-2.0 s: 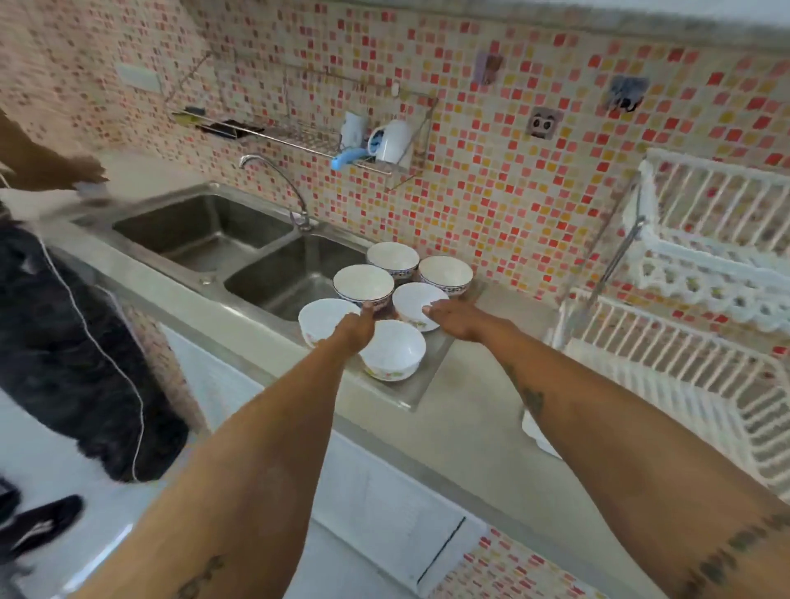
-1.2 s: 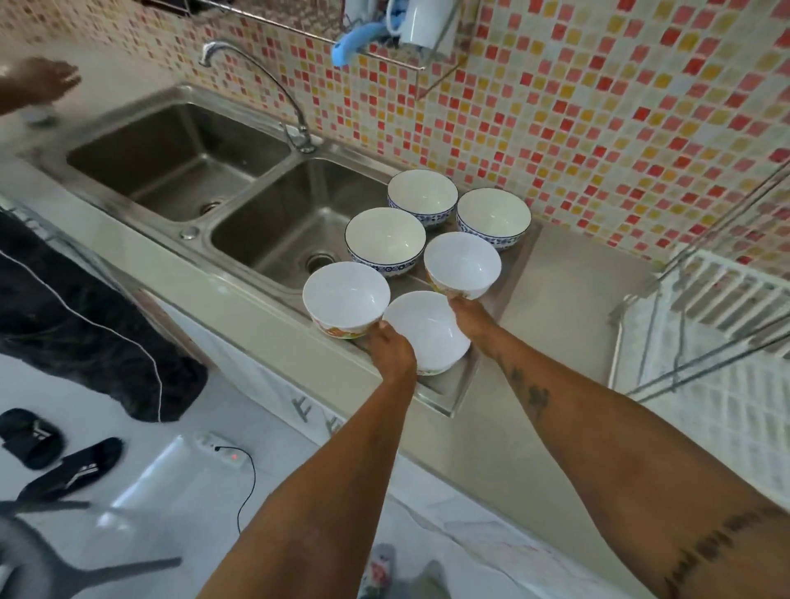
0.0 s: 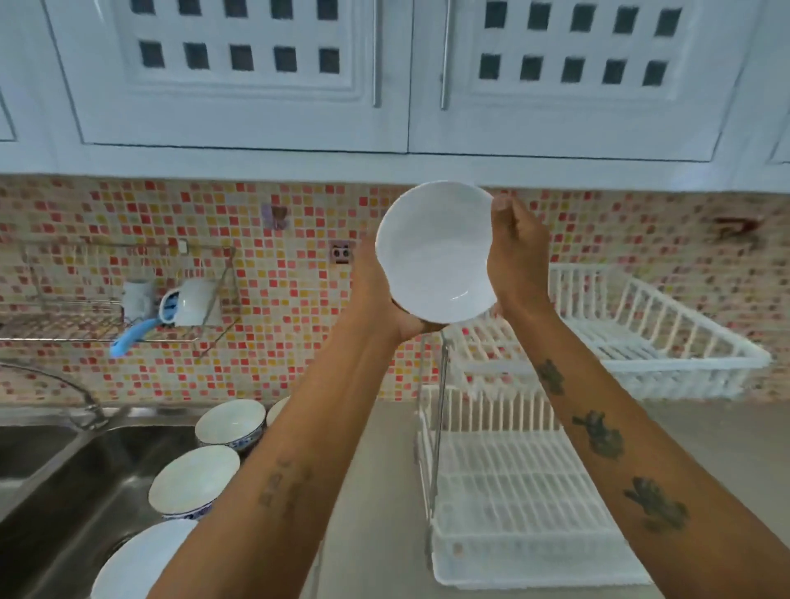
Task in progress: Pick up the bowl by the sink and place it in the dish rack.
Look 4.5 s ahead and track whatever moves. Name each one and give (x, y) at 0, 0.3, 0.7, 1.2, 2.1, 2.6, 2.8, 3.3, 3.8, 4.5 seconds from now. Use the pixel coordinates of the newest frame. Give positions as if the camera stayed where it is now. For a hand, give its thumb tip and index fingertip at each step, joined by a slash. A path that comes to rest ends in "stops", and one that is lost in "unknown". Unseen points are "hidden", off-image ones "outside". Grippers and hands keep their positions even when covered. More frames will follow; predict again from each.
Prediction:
white bowl with orange print: (439, 252) (518, 256) (608, 291) (638, 332) (610, 342) stops
white bowl with orange print: (138, 564) (138, 564) (138, 564) (138, 564) (138, 564) (138, 564) (155, 566) (155, 568) (171, 419) (476, 230)
left hand: (416, 225)/(446, 227) (492, 226)/(518, 249) (632, 280)/(579, 279) (641, 360)/(605, 299) (355, 247)/(357, 258) (119, 456)/(130, 480) (115, 530)/(119, 549) (105, 589)/(108, 575) (126, 420)/(130, 408) (438, 186)/(484, 220)
right hand: (500, 202)/(485, 230) (574, 203)/(534, 217) (600, 265)/(596, 285) (641, 311)/(630, 319) (379, 189)/(368, 204) (169, 445)/(167, 457) (188, 521)/(204, 514) (196, 554)/(191, 536) (223, 417)/(221, 394) (545, 233)/(534, 203)

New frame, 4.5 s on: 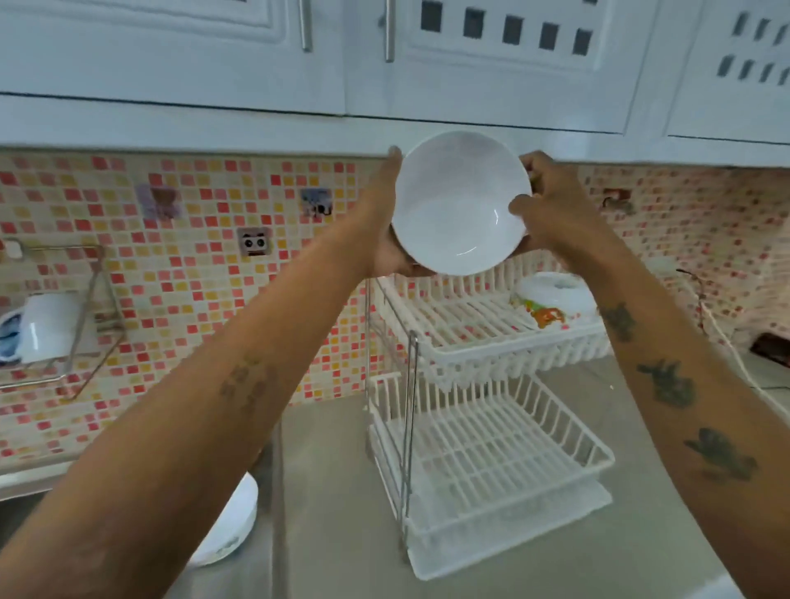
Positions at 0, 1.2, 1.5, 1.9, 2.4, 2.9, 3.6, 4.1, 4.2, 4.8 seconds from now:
white bowl with orange print: (460, 203) (565, 286) (561, 289) stops
white bowl with floral print: (228, 519) (228, 519) (228, 519) (228, 519) (228, 519) (218, 504) (227, 499) (256, 280) (312, 240) (556, 213)
left hand: (399, 152)/(450, 192) (581, 313)/(543, 257) (560, 288)/(537, 248) (356, 227)/(342, 220) (160, 489)/(183, 517) (196, 525)/(188, 530) (211, 533)/(206, 498) (222, 302)/(227, 291) (258, 252)/(289, 243) (529, 176)/(530, 206)
right hand: (516, 204)/(501, 172) (563, 264)/(565, 273) (561, 260)/(582, 247) (383, 175)/(380, 162) (197, 423)/(190, 427) (237, 495)/(250, 475) (253, 497)/(257, 475) (294, 255)/(294, 237) (348, 220)/(348, 201) (617, 149)/(557, 182)

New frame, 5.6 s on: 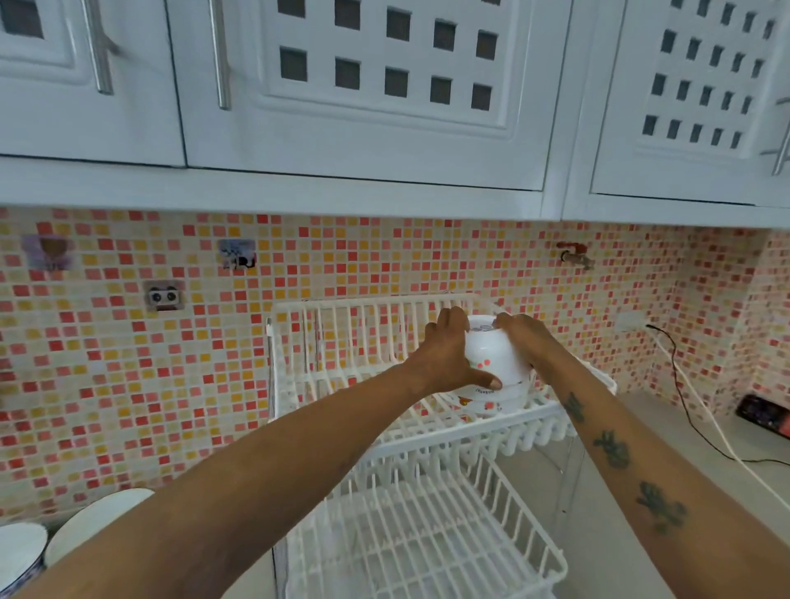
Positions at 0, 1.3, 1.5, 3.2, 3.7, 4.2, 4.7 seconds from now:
white bowl with floral print: (491, 356) hidden hidden hidden (474, 361) stops
blue-patterned ceramic bowl: outside outside outside (217, 319) (365, 322) (372, 377) (373, 403)
left hand: (497, 385)/(465, 325) outside outside unknown
right hand: (496, 316)/(494, 331) outside outside (338, 282)/(279, 221) (449, 257)/(403, 304) (392, 337)/(387, 346) (392, 353)/(392, 366)

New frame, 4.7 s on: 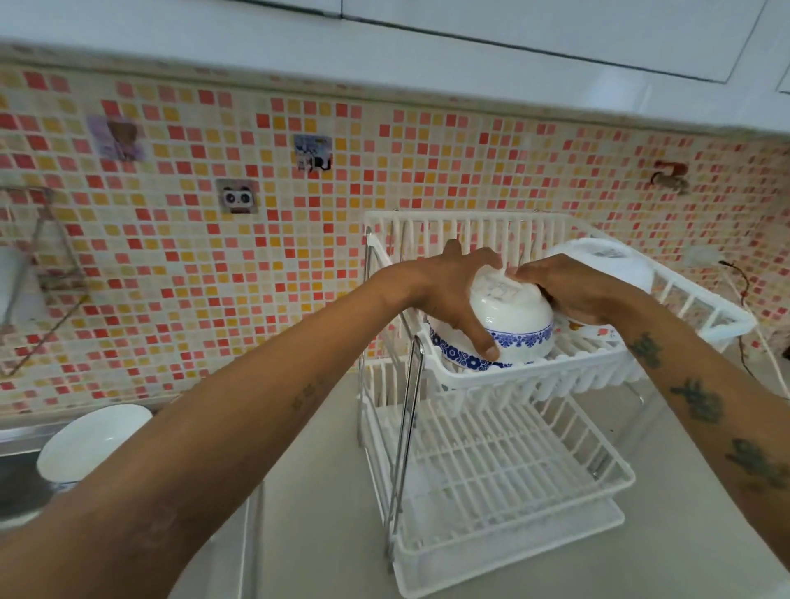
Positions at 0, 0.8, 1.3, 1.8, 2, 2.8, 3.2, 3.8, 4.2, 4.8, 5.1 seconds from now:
blue-patterned ceramic bowl: (499, 321) (491, 335) stops
blue-patterned ceramic bowl: (173, 427) (173, 427) (173, 427) (193, 420) (199, 419) (191, 391) (135, 320) (486, 198) (533, 199) (512, 271) (512, 291)
left hand: (493, 355)/(502, 263) (181, 344)/(188, 348) (70, 452)/(90, 469) (167, 437)/(163, 444) (181, 438)/(162, 436) (172, 428)/(155, 391) (18, 287)/(140, 275) (376, 138)/(475, 207) (546, 197)/(465, 168) (531, 310)/(476, 198) (528, 339)/(486, 221)
right hand: (507, 272)/(498, 285) (88, 230)/(94, 256) (106, 415)/(127, 419) (196, 416)/(251, 393) (212, 437)/(240, 400) (225, 410)/(226, 361) (243, 325)/(188, 245) (541, 189)/(565, 90) (617, 124)/(531, 202) (518, 236)/(499, 244) (515, 250)/(501, 260)

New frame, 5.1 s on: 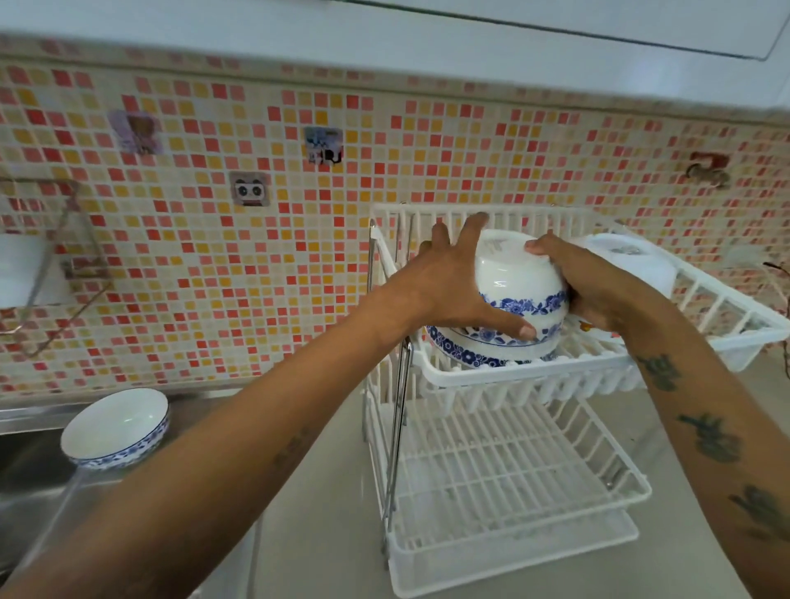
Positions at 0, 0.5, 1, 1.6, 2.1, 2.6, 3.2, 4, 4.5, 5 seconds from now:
blue-patterned ceramic bowl: (510, 287) (516, 298) (502, 301) stops
blue-patterned ceramic bowl: (116, 429) (116, 429) (116, 429) (116, 429) (114, 426) (111, 425) (122, 403) (313, 215) (529, 180) (529, 251)
left hand: (527, 338)/(489, 213) (519, 353)/(489, 225) (377, 239)/(345, 201) (35, 411)/(76, 429) (66, 435)/(74, 449) (92, 418)/(78, 421) (100, 429)/(75, 401) unknown
right hand: (521, 245)/(507, 255) (522, 254)/(517, 267) (414, 139)/(387, 146) (126, 364)/(122, 371) (131, 406)/(166, 399) (135, 413)/(149, 411) (139, 408)/(153, 378) (406, 239)/(414, 101) (652, 93)/(544, 175) (562, 197)/(534, 240)

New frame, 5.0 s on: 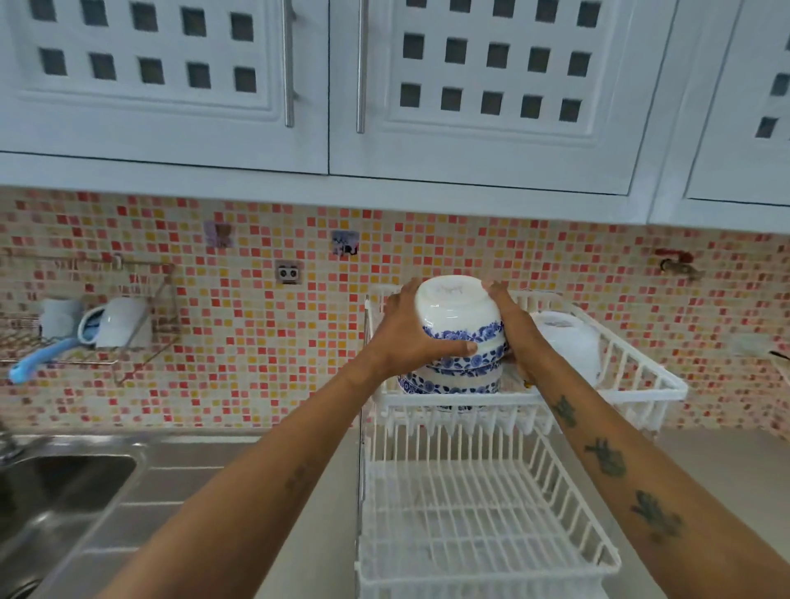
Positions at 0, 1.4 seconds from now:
blue-patterned ceramic bowl: (458, 317) (459, 339)
left hand: (479, 349)/(433, 285) (469, 369)/(416, 307)
right hand: (480, 282)/(468, 311) (488, 307)/(489, 314)

